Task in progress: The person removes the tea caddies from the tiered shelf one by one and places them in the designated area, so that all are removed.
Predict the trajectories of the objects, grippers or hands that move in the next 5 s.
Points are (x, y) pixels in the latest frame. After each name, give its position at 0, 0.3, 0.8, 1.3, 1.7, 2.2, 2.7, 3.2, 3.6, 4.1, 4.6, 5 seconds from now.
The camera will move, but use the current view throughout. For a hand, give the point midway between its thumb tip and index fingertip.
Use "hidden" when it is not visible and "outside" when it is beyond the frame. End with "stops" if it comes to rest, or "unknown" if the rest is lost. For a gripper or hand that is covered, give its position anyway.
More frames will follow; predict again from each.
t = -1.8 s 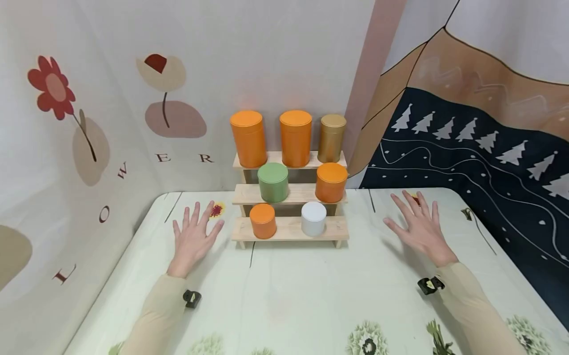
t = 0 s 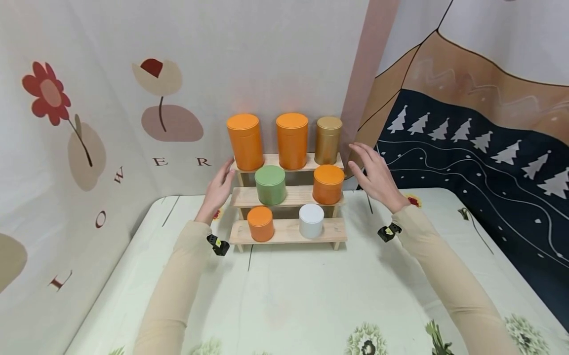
gold tea caddy: (327, 140) (327, 140) (327, 140) (327, 140) (327, 139) (333, 140) (340, 141) (356, 143) (368, 150) (368, 167) (364, 181) (361, 189)
right hand: (342, 155) (339, 148) (337, 134) (330, 127) (324, 128) unknown

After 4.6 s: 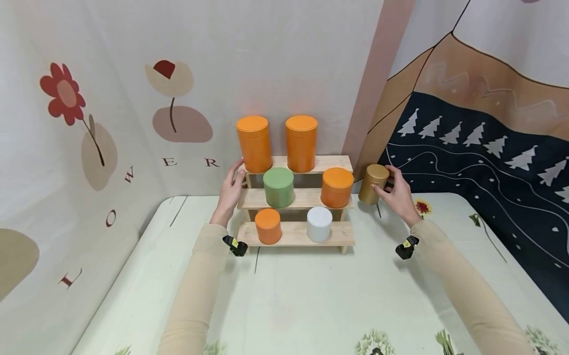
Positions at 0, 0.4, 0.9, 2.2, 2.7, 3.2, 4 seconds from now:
gold tea caddy: (373, 184) (370, 192) stops
right hand: (373, 175) (370, 184) (370, 188) (375, 182) (375, 173) (371, 166) (350, 153)

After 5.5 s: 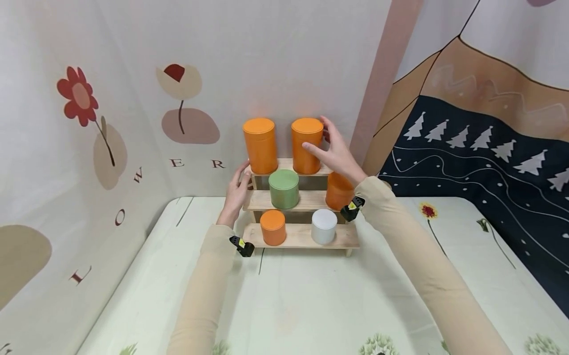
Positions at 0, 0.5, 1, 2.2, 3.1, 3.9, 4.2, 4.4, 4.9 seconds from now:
tall orange tea caddy: (307, 146) (307, 147) (306, 147) (321, 135) (349, 138) (374, 143) (384, 147) (389, 149) (400, 155)
right hand: (305, 129) (303, 130) (303, 131) (319, 119) (350, 121) (378, 125) (387, 128) (393, 132) (405, 139)

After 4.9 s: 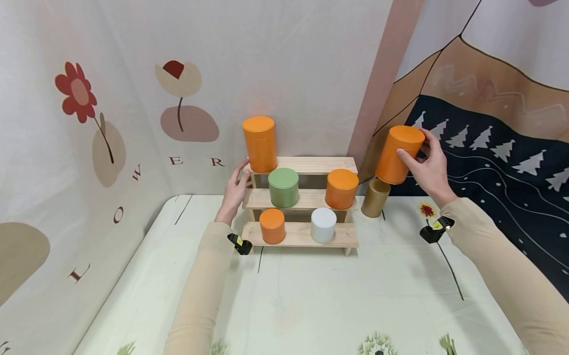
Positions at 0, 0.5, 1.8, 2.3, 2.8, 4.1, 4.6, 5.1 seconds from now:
tall orange tea caddy: (399, 155) (407, 161) (411, 182) (408, 193) (405, 198) stops
right hand: (405, 138) (412, 145) (418, 171) (412, 181) (407, 187) (416, 187) (419, 181) (413, 177)

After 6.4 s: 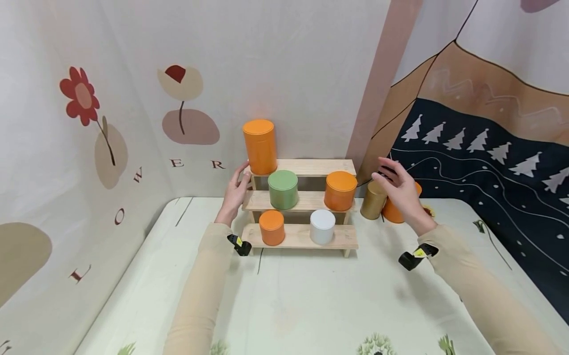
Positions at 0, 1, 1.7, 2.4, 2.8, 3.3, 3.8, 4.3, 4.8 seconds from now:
tall orange tea caddy: (260, 147) (260, 147) (260, 147) (260, 147) (260, 147) (261, 147) (270, 147) (294, 141) (314, 143)
right hand: (371, 166) (317, 153) (286, 145) (261, 125) (257, 129) (257, 131) (265, 132) (289, 127) (312, 129)

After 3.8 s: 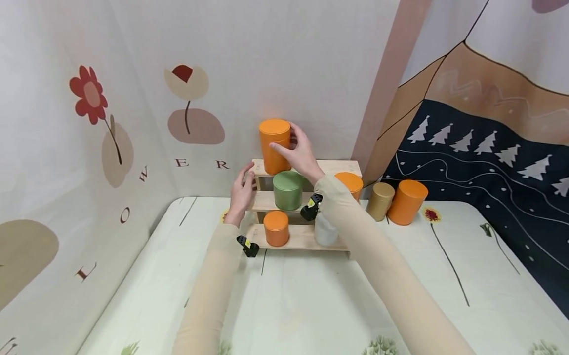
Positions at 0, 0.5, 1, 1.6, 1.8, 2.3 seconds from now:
tall orange tea caddy: (276, 147) (299, 142) (319, 143) (344, 144) (355, 145) (377, 149)
right hand: (271, 132) (295, 127) (318, 129) (344, 131) (356, 132) (380, 135)

